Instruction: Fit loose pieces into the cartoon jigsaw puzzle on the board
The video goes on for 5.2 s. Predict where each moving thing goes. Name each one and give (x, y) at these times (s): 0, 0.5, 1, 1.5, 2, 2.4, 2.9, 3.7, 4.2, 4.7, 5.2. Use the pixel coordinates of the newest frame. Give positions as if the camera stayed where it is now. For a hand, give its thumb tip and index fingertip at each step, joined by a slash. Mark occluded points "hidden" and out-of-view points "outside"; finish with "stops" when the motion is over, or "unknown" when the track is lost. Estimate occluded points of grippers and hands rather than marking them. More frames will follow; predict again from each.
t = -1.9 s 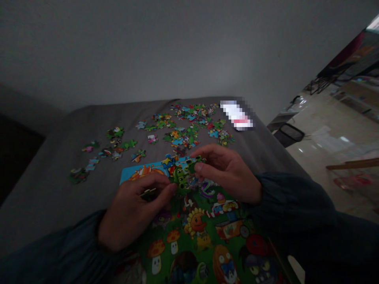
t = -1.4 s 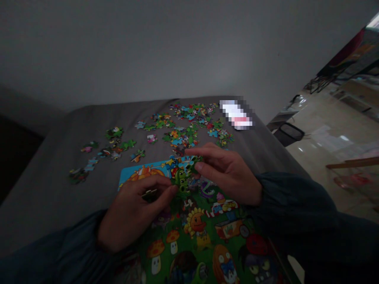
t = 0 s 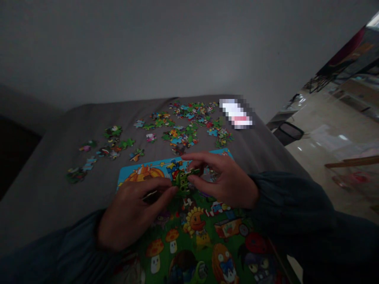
green and blue joined puzzle section: (179, 177) (181, 178) (187, 179) (187, 179) (175, 169) (171, 166) (158, 156) (169, 167) (169, 169) (170, 172) (143, 178)
green puzzle piece: (192, 173) (193, 176) (192, 173) (191, 170) (189, 167) (188, 163) (190, 167) (187, 164) (186, 166) (186, 172) (163, 178)
left hand: (177, 188)/(174, 198) (178, 190)/(176, 198) (166, 205)/(181, 192) (164, 205)/(180, 192) (172, 180)/(169, 190) (172, 180)/(168, 188) (161, 172)/(158, 182) (169, 180)/(165, 190) (171, 182)/(166, 194) (170, 182)/(161, 195) (136, 189)/(128, 199)
right hand: (191, 178)/(180, 160) (195, 183)/(186, 164) (174, 224)/(164, 220) (176, 224)/(160, 219) (198, 174)/(197, 175) (193, 172)/(195, 162) (194, 171)/(184, 167) (183, 183)/(186, 178) (185, 178)/(187, 179) (184, 183)/(189, 183) (201, 156)/(191, 160)

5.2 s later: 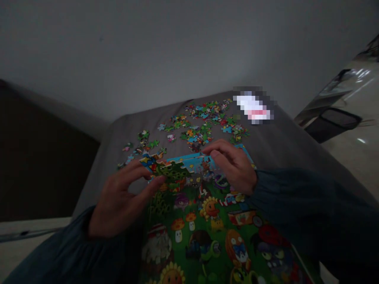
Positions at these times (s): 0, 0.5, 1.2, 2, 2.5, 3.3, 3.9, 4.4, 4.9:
green and blue joined puzzle section: (165, 169) (152, 211) (160, 207) hidden hidden (169, 207) stops
green puzzle piece: (181, 170) (168, 201) (169, 199) hidden hidden hidden hidden hidden hidden
left hand: (161, 176)/(156, 183) (143, 217)/(140, 218) (152, 212)/(147, 213) (170, 246)/(172, 204) (171, 250)/(177, 207) (168, 222)/(166, 188) (168, 216)/(167, 185) (171, 222)/(163, 187) (168, 221)/(157, 188)
right hand: (211, 151)/(203, 155) (213, 158)/(205, 155) (211, 162)/(202, 157) (208, 167)/(200, 168) (203, 175)/(194, 177) (203, 232)/(188, 218) (201, 226)/(189, 216) stops

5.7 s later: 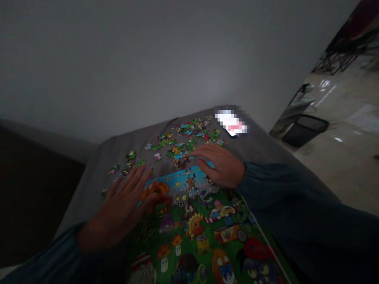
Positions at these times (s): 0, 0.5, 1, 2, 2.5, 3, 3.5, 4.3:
left hand: (154, 196)/(154, 171) (135, 161)/(140, 158) unknown
right hand: (197, 162)/(188, 159) (211, 148)/(206, 136) (207, 154)/(200, 145) (219, 137)/(212, 125) (217, 137)/(215, 126) (218, 153)/(213, 144) (206, 151)/(204, 141) (194, 160)/(189, 146)

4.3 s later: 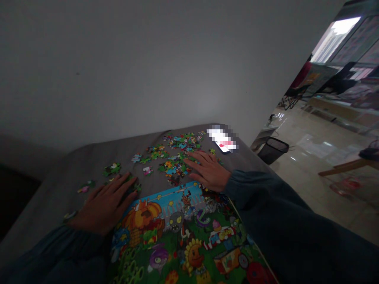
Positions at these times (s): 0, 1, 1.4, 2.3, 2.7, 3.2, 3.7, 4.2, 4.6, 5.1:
left hand: (133, 193)/(136, 180) (134, 193)/(138, 180) (138, 192)/(146, 177) (111, 179)/(112, 169) (109, 183)/(112, 173) (75, 186)/(84, 182) (92, 215)/(93, 199) (106, 191)/(106, 182) (140, 173)/(145, 162) (188, 158)/(187, 148)
right hand: (190, 175)/(185, 161) (190, 180)/(185, 164) (192, 183)/(182, 173) (192, 180)/(186, 172) stops

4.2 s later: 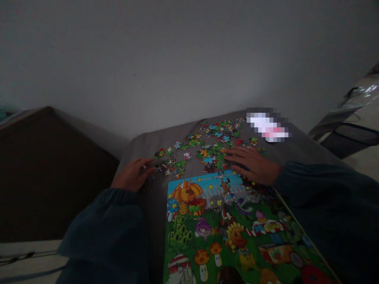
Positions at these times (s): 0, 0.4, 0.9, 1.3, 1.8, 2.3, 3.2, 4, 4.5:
left hand: (158, 168)/(157, 161) (182, 156)/(185, 147) (224, 145)/(223, 135) (219, 151)/(218, 139) (215, 150)/(214, 140) (215, 145)/(214, 133) (207, 149)/(207, 139) (203, 147)/(202, 138) (195, 139)/(192, 132)

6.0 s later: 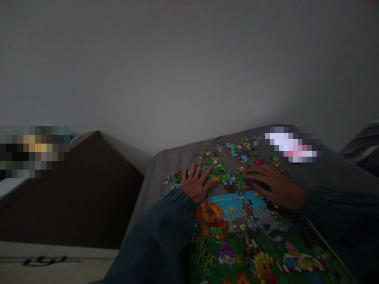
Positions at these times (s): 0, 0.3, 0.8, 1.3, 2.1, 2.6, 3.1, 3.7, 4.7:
left hand: (215, 180)/(212, 166) (214, 175)/(212, 165) (219, 162)/(216, 155) (219, 173)/(217, 161) (217, 170)/(215, 160) (218, 171)/(218, 161) (216, 168)/(217, 159) (206, 170)/(205, 160) unknown

